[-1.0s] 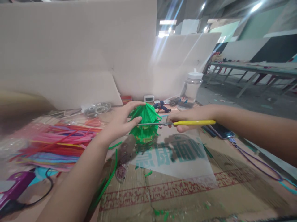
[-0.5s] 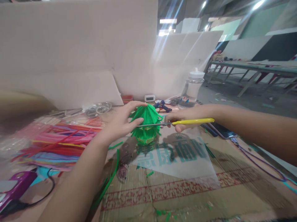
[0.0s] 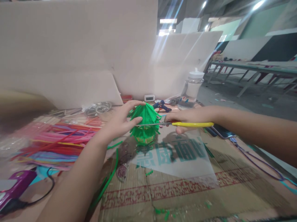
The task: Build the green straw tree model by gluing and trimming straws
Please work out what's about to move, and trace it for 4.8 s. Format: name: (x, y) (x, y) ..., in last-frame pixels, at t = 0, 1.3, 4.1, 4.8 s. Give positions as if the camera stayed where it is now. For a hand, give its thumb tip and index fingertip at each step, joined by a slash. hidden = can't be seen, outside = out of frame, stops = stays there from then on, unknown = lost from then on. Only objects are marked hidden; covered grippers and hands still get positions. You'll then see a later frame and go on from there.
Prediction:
scissors with yellow and red handles: (173, 124) (191, 129) (174, 128) (172, 127)
left hand: (143, 117)/(146, 105) (140, 128)/(146, 103) stops
right hand: (174, 134)/(167, 127) (199, 137)/(185, 133) (174, 133)/(168, 135) (173, 135)/(167, 134)

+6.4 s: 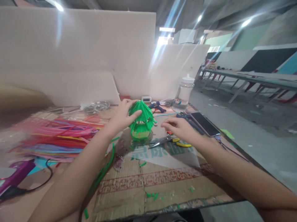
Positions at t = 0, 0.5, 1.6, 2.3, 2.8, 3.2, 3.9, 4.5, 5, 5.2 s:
right hand: (162, 124)/(163, 129) (145, 120)/(148, 126) (148, 117)/(149, 125) (155, 113)/(157, 116) (154, 117)/(156, 122) (151, 118)/(155, 124) (155, 114)/(160, 121) (148, 122)/(152, 127) (156, 115)/(162, 119) (158, 118)/(164, 122)

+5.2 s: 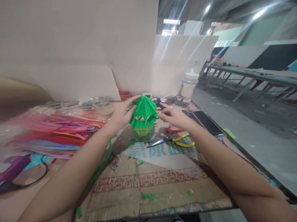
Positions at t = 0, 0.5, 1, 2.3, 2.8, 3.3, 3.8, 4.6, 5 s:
green straw tree model: (143, 117) (142, 116) (124, 107) (123, 109) (123, 109) (123, 109) (125, 108) (132, 111) (131, 111)
scissors with yellow and red handles: (171, 138) (168, 138) (177, 124) stops
left hand: (138, 106)/(141, 96) (143, 116)/(138, 97) (126, 107)/(119, 91) unknown
right hand: (157, 116)/(163, 120) (165, 141)/(162, 137) (138, 146)/(131, 135) (142, 152)/(136, 144) (143, 168)/(133, 171) (146, 132)/(148, 139) (136, 98)/(133, 95) (148, 113)/(149, 118) (138, 107)/(140, 109)

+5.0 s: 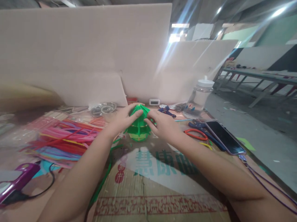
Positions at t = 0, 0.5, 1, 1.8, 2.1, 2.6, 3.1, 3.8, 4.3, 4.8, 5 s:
small metal thread snips: (161, 126) (161, 126) (161, 126) (161, 126) (161, 126) (161, 126) (161, 126) (161, 126) (161, 122) (162, 118) (163, 117)
left hand: (144, 110)/(144, 105) (142, 109)/(143, 104) (142, 110)/(143, 104) (142, 110)/(144, 105) (147, 119)/(147, 104) (144, 117)/(145, 116) (139, 111)/(141, 102) (141, 112)/(141, 104) (144, 113)/(144, 105) stops
right hand: (146, 120)/(149, 121) (149, 124)/(150, 127) (147, 126)/(151, 131) (147, 125)/(147, 129) (147, 125)/(148, 130) (148, 127)/(153, 136) (160, 119)/(159, 121) (184, 126)/(181, 125) (157, 127)/(158, 125) (151, 121)/(151, 121) (163, 112)/(160, 115)

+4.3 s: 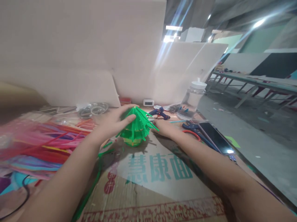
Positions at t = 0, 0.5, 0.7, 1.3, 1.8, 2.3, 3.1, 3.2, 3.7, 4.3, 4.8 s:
small metal thread snips: (155, 124) (155, 120) (155, 118) (144, 117) (147, 116) (146, 118) stops
left hand: (137, 116)/(137, 107) (137, 116)/(138, 107) (138, 116)/(139, 107) (140, 116)/(142, 107) (143, 116)/(144, 107) (144, 119)/(145, 109) (145, 120)/(147, 110) stops
right hand: (151, 129)/(152, 127) (145, 122)/(145, 123) (157, 113)/(154, 117) (164, 120)/(155, 114) (158, 123)/(155, 117) (157, 124)/(154, 117) (157, 124)/(155, 118) (157, 125)/(155, 118) (157, 125)/(154, 119) stops

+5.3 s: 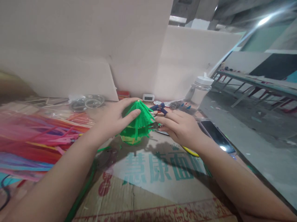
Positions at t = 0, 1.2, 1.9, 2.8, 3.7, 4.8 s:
green straw tree model: (137, 122) (137, 122) (140, 123) (140, 123) (145, 129) (145, 131)
small metal thread snips: (155, 124) (150, 126) (160, 121) hidden (158, 171) (158, 171)
left hand: (141, 111)/(141, 100) (142, 112)/(142, 102) (137, 108)/(142, 101) (135, 108)/(142, 98) (142, 116)/(146, 102) (130, 134)/(127, 134)
right hand: (158, 127)/(155, 121) (156, 128)/(154, 122) (160, 127)/(159, 119) (201, 109)/(192, 104) (175, 122)/(172, 122) (159, 129)/(160, 136)

